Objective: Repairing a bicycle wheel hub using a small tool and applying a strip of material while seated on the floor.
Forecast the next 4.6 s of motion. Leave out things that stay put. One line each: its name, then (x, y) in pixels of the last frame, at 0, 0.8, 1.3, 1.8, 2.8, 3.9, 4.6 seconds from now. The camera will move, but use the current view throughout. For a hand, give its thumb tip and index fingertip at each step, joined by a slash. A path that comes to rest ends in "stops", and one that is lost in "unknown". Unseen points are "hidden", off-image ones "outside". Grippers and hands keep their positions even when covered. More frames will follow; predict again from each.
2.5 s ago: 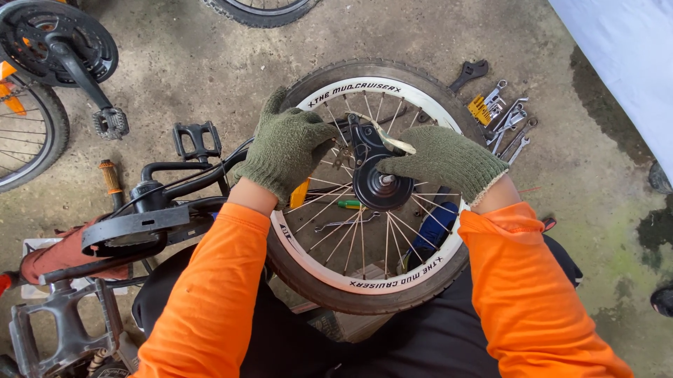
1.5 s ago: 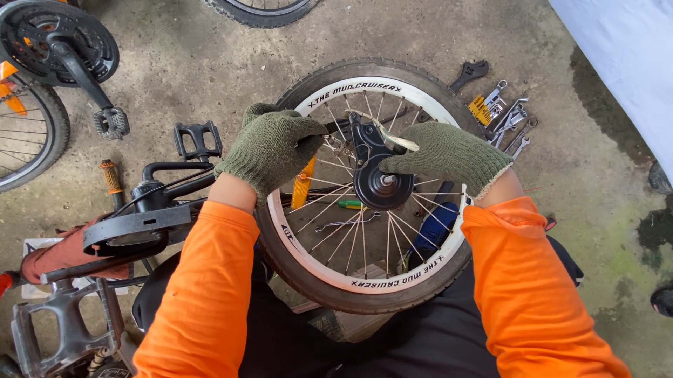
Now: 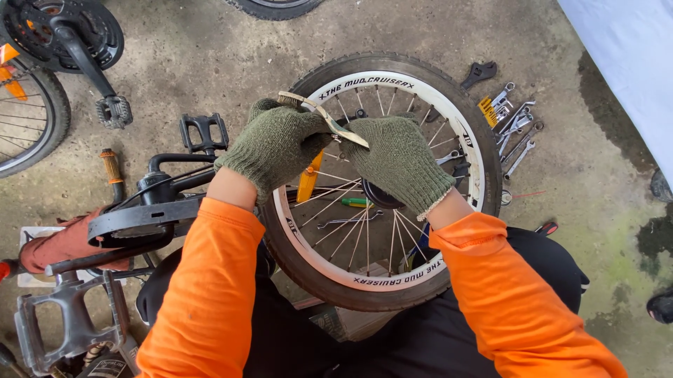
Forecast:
green and white toothbrush: (327, 118) (335, 106) (392, 107) (391, 123) (390, 119) (414, 147) (416, 131)
thin black brake cable: (208, 168) (196, 170) (206, 166) (220, 162) (209, 169) (234, 158) (221, 166)
left hand: (325, 139)/(323, 134) (306, 136)/(318, 129) (324, 137)/(318, 139) (329, 142)/(340, 133) (318, 135)/(317, 136) (334, 137)/(327, 141) (322, 131)/(322, 129)
right hand: (348, 147)/(341, 133) (339, 147)/(349, 122) (384, 141)/(391, 138) (389, 152)/(404, 156) (392, 164)/(405, 154) (414, 180)/(420, 183) (402, 166)/(413, 159)

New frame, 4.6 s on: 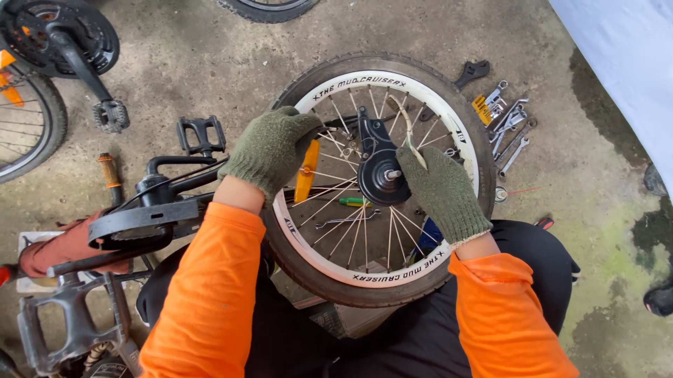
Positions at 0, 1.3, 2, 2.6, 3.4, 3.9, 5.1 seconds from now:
green and white toothbrush: (408, 128) (462, 103) (508, 105) (513, 95) (487, 97) (371, 100) (305, 144)
thin black brake cable: (217, 163) (215, 166) (215, 166) (215, 166) (231, 159) stops
left hand: (316, 129)/(316, 127) (284, 176)/(247, 136) (276, 206)/(255, 162) (302, 153)/(300, 135) (321, 153)/(312, 126) (309, 150)/(310, 146) (307, 164)/(313, 152)
right hand: (395, 163)/(406, 156) (435, 125)/(448, 122) (475, 129)/(489, 145) (480, 120)/(494, 134) (468, 123)/(488, 135) (368, 133)/(388, 132) (341, 149)/(343, 148)

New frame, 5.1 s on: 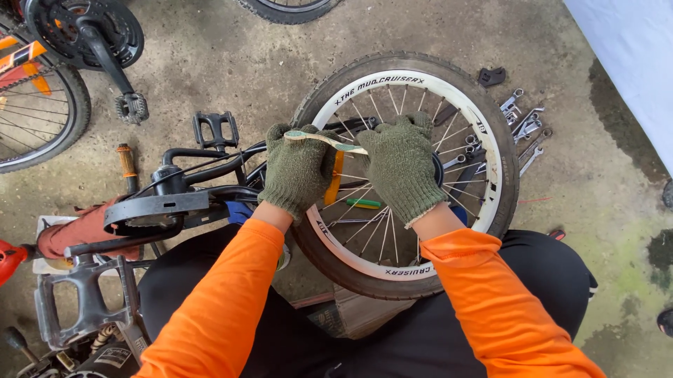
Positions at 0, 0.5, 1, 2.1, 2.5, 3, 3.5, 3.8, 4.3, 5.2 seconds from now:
green and white toothbrush: (326, 140) (341, 120) (337, 125) (337, 123) (329, 136) (329, 127) (324, 138) (329, 127) (344, 115) (324, 141)
left hand: (326, 159)/(333, 148) (331, 147)/(333, 144) (331, 146)/(333, 142) (334, 146)/(334, 144) (325, 156)/(330, 149) (330, 146)/(333, 141) (329, 158)/(335, 145) (329, 150)/(334, 142) (332, 143)/(334, 143) (328, 151)/(332, 137)
right hand: (362, 145)/(364, 145) (364, 151)/(362, 138) (357, 150)/(363, 139) (361, 149)/(368, 139) (360, 149)/(364, 142) (348, 152)/(351, 139) (355, 152)/(353, 138) (352, 151)/(350, 131) (347, 158)/(356, 126) (355, 153)/(365, 146)

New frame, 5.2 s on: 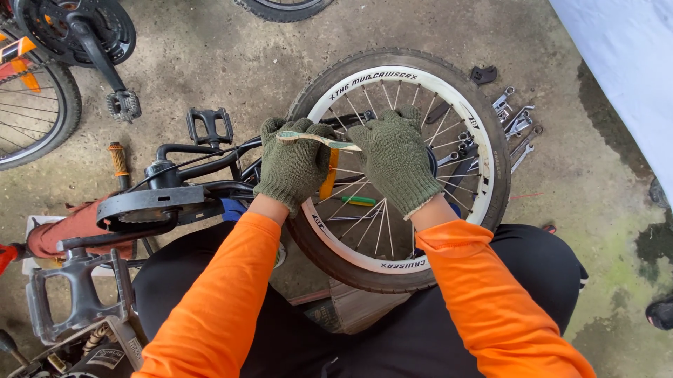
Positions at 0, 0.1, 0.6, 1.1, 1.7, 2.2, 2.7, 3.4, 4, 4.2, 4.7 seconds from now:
green and white toothbrush: (320, 139) (319, 137) (322, 130) (325, 129) (327, 130) (329, 130) (322, 134) (377, 91) (374, 169) (377, 168) (367, 172)
left hand: (324, 149)/(327, 135) (324, 149)/(327, 138) (325, 152)/(326, 150) (339, 155)/(332, 119) (321, 150)/(328, 146) (322, 147)/(327, 145) (323, 152)/(327, 144) (344, 143)/(343, 133) (353, 154)/(355, 146) stops
right hand: (350, 151)/(360, 144) (348, 149)/(357, 141) (349, 144)/(348, 129) (356, 142)/(355, 132) (350, 151)/(358, 139) (362, 153)/(362, 144) (351, 142)/(356, 136) (378, 131)/(385, 94) (381, 209)/(377, 178) (379, 206)/(380, 170) (370, 218)/(379, 180)

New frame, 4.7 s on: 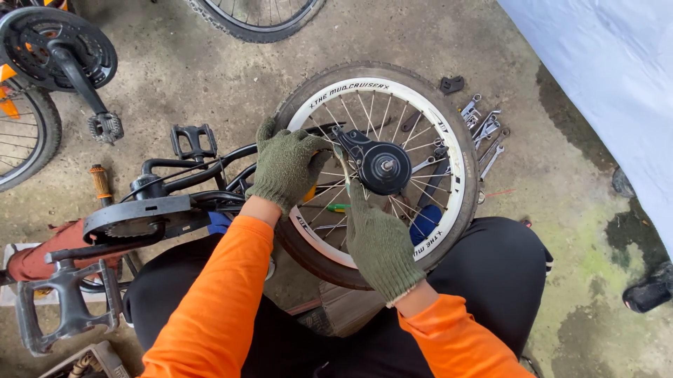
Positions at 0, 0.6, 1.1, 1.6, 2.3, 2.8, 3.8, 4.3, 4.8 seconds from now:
green and white toothbrush: (345, 170) (346, 173) (354, 177) (380, 138) (378, 134) (380, 137) (390, 132) (386, 137) (390, 129)
left hand: (334, 151)/(332, 146) (324, 156)/(326, 151) (330, 164)/(331, 156) (337, 164)/(337, 160) (338, 175)/(338, 153) (343, 172)/(341, 157) (344, 152)/(348, 149) (361, 159)/(356, 142) (350, 153)/(348, 146)
right hand: (350, 214)/(356, 177) (355, 222)/(358, 182) (370, 218)/(367, 180) (392, 186)/(394, 154) (387, 178)/(391, 154) (390, 172)/(396, 145) stops

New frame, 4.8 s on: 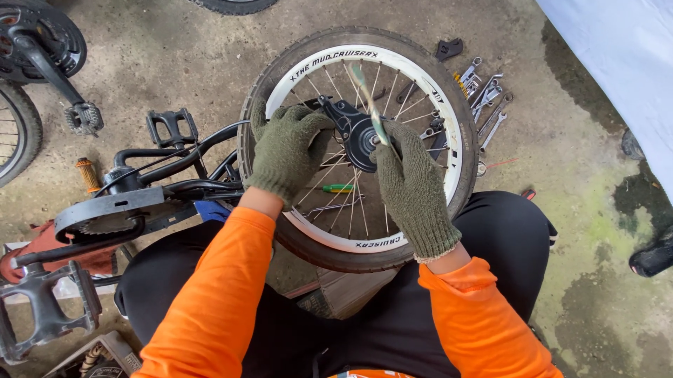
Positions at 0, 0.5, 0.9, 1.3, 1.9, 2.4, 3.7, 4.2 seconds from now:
green and white toothbrush: (372, 107) (382, 102) (393, 88) (392, 97) (382, 96) (389, 113) (517, 108) (447, 112)
thin black brake cable: (217, 133) (214, 131) (198, 140) (221, 126) (221, 125) (215, 124) (215, 124) (180, 147)
left hand: (334, 136)/(331, 129) (306, 124)/(309, 96) (277, 104)/(284, 79) (315, 146)/(302, 135) (308, 120)/(307, 119) (399, 135)/(394, 119) (420, 158)/(434, 127) (301, 126)/(308, 107)
right hand: (379, 152)/(382, 124) (388, 145)/(394, 115) (396, 142)/(406, 109) (400, 144)/(402, 115) (388, 139)/(402, 108) (381, 163)/(388, 136) (471, 143)/(482, 132) (425, 162)/(435, 147)

